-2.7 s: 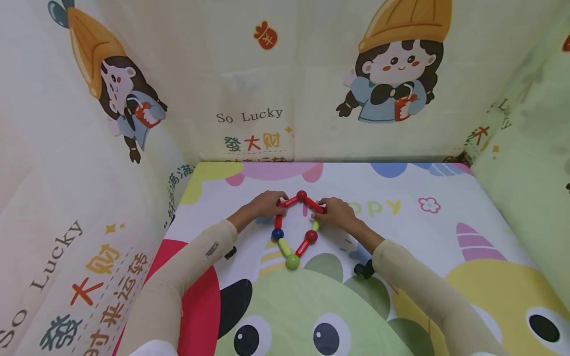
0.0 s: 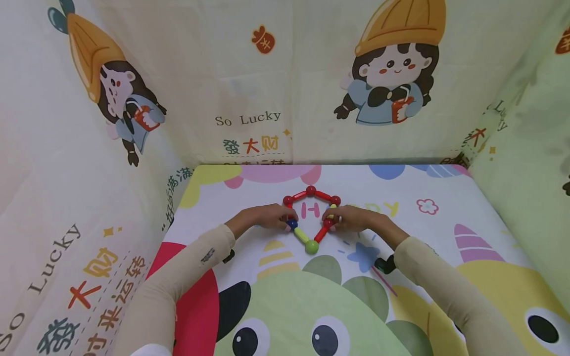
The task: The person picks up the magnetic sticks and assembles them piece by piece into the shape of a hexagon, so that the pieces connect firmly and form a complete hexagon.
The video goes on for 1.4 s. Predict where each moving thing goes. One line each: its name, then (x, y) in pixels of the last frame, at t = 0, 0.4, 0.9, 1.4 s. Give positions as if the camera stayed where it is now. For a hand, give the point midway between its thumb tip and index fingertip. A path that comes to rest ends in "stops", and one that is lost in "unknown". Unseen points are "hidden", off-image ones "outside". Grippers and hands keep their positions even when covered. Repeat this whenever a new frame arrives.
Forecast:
left hand: (293, 228) (291, 228) (290, 202) (293, 203)
right hand: (328, 228) (329, 227) (331, 200) (327, 202)

